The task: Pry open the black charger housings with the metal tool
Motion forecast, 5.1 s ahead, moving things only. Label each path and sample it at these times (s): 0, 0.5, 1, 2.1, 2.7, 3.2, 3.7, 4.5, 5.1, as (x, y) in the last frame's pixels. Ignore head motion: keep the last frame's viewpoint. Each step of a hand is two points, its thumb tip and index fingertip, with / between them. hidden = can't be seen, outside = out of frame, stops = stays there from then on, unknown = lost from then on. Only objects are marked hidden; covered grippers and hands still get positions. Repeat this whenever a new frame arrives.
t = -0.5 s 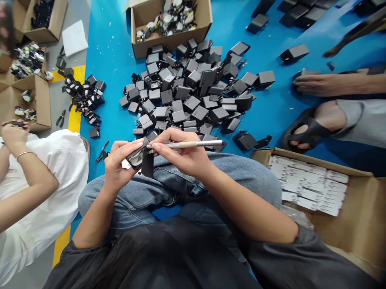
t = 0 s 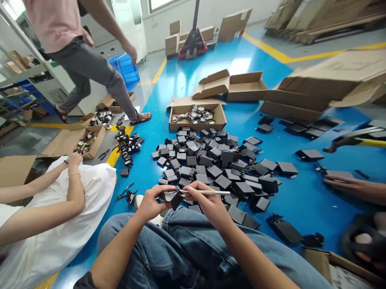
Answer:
metal pen-shaped craft knife: (206, 192) (184, 196) hidden (162, 170) (218, 208) (236, 224) (213, 238) (206, 246) (205, 249)
black charger housing: (170, 197) (166, 192) hidden (158, 172) (172, 202) (175, 207) (175, 209) stops
left hand: (172, 204)/(175, 189) (164, 197)/(167, 185) (164, 195)/(163, 178) (158, 192)/(158, 178) (182, 216)/(175, 191) (185, 223)/(177, 194) (186, 221)/(174, 195) (185, 219)/(176, 198) (185, 220)/(177, 200)
right hand: (186, 187)/(185, 192) (175, 198)/(171, 184) unknown

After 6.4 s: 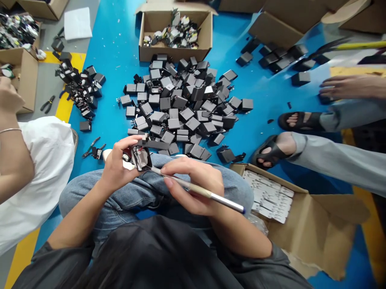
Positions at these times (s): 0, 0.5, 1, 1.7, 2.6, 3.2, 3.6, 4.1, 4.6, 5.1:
metal pen-shaped craft knife: (195, 189) (187, 188) (260, 190) (213, 186) (206, 189) (197, 188) (193, 186) (208, 180) (194, 166) (198, 175)
black charger housing: (141, 157) (140, 157) (153, 167) (152, 177) (152, 179) (152, 180) (150, 180) (149, 174) (141, 155) (144, 155)
left hand: (150, 168)/(138, 142) (141, 170)/(148, 139) (149, 177)/(156, 158) (154, 195)/(161, 169) (157, 197)/(161, 173) (157, 197)/(163, 173) (156, 196)/(166, 172) (153, 183)/(157, 165) (148, 164)/(141, 148) (150, 164)/(144, 141)
right hand: (165, 177)/(162, 176) (161, 179)/(154, 177) (217, 175)/(201, 167) (173, 175)/(170, 179) (166, 179)/(167, 183) (164, 181)/(164, 186) (163, 180)/(164, 185) (174, 171)/(171, 180) (172, 160)/(164, 156) (177, 163)/(165, 156)

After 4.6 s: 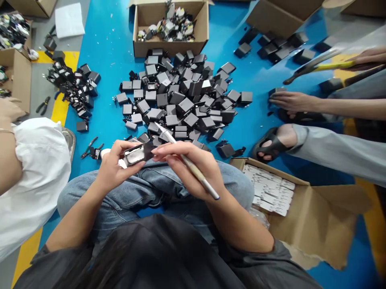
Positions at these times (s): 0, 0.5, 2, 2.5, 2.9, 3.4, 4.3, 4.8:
metal pen-shaped craft knife: (189, 164) (193, 173) (188, 174) (187, 169) (180, 174) (189, 160) (188, 144) (197, 160)
black charger housing: (137, 154) (140, 154) (138, 154) (141, 158) (139, 155) (142, 161) (146, 167) (140, 159)
left hand: (145, 163)/(137, 146) (147, 163)/(140, 139) (147, 163)/(141, 144) (148, 166)/(145, 148) (147, 161)/(141, 145) (148, 169)/(146, 152) (150, 176)/(150, 157) (148, 170)/(142, 150)
right hand: (167, 158)/(158, 155) (172, 161)/(159, 155) (164, 158)/(165, 166) (162, 157)/(168, 167) (160, 161)/(162, 168) (163, 153)/(168, 166) (165, 146)/(166, 159) (167, 152)/(170, 167)

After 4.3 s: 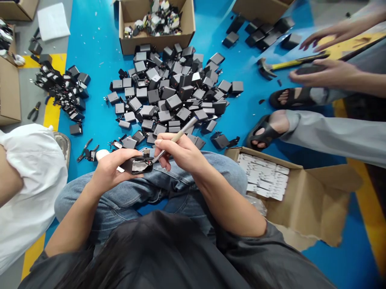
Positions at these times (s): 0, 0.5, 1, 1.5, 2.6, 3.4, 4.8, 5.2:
metal pen-shaped craft knife: (176, 138) (185, 153) (190, 158) (192, 162) (178, 147) (161, 143) (145, 152) (152, 143)
black charger housing: (138, 165) (132, 158) (133, 159) (132, 158) (135, 167) (85, 114) (81, 118) (81, 118)
black charger housing: (90, 155) (90, 155) (90, 155) (90, 155) (90, 155) (90, 155) (113, 138) (125, 146)
left hand: (143, 174)/(142, 155) (140, 168)/(133, 148) (142, 169)/(132, 151) (140, 167)/(131, 151) (144, 177)/(137, 156) (91, 121)/(83, 112) (107, 133)/(107, 133) (122, 155)/(116, 134)
right hand: (154, 142)/(157, 155) (156, 148)/(160, 163) (158, 149)/(164, 166) (161, 150)/(166, 167) (151, 149)/(155, 162) (146, 141)/(155, 152) (131, 157)/(127, 143) (138, 148)/(136, 136)

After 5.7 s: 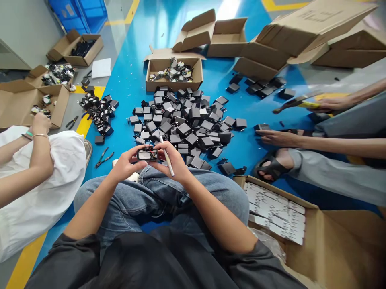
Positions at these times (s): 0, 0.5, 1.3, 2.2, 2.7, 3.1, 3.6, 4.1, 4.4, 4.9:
metal pen-shaped craft knife: (167, 157) (191, 162) (186, 169) (181, 166) (194, 160) (187, 165) (173, 160) (171, 163) (175, 162) (183, 182)
black charger housing: (147, 155) (143, 159) (145, 160) (147, 164) (146, 159) (144, 162) (147, 157) (147, 160) stops
left hand: (150, 162)/(151, 147) (149, 162)/(145, 147) (150, 163)/(147, 151) (150, 167)/(150, 154) (149, 163)/(146, 150) (151, 166)/(144, 152) (146, 165)/(149, 145) (148, 162)/(145, 148) (150, 165)/(150, 148) (149, 165)/(144, 148)
right hand: (149, 164)/(154, 151) (176, 156)/(164, 146) (166, 159)/(165, 165) (160, 160)/(165, 167) (174, 152)/(174, 156) (165, 160)/(164, 155) (163, 155)/(155, 149) (150, 165)/(155, 153) (166, 155)/(158, 155) (161, 176)/(153, 166)

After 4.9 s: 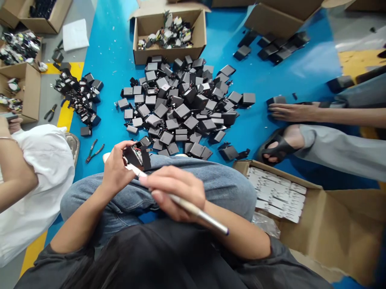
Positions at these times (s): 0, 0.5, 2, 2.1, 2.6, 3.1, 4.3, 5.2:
metal pen-shaped craft knife: (181, 202) (165, 162) (160, 188) (160, 188) (159, 190) (162, 191) (163, 186) (167, 148)
black charger housing: (137, 157) (135, 156) (139, 158) (139, 158) (138, 157) (139, 158) (140, 153) (152, 151)
left hand: (140, 163)/(131, 144) (143, 162)/(129, 146) (143, 168)/(139, 144) (143, 168)/(140, 144) (143, 165)/(139, 144) (143, 165)/(143, 146) (133, 158)/(140, 145) (138, 149)/(139, 146)
right hand: (150, 192)/(137, 181) (142, 162)/(145, 146) (144, 174)/(144, 174) (144, 174)/(144, 174) (144, 174)/(142, 176) (146, 174)/(145, 178) (146, 173)/(144, 177) (157, 138)/(153, 137)

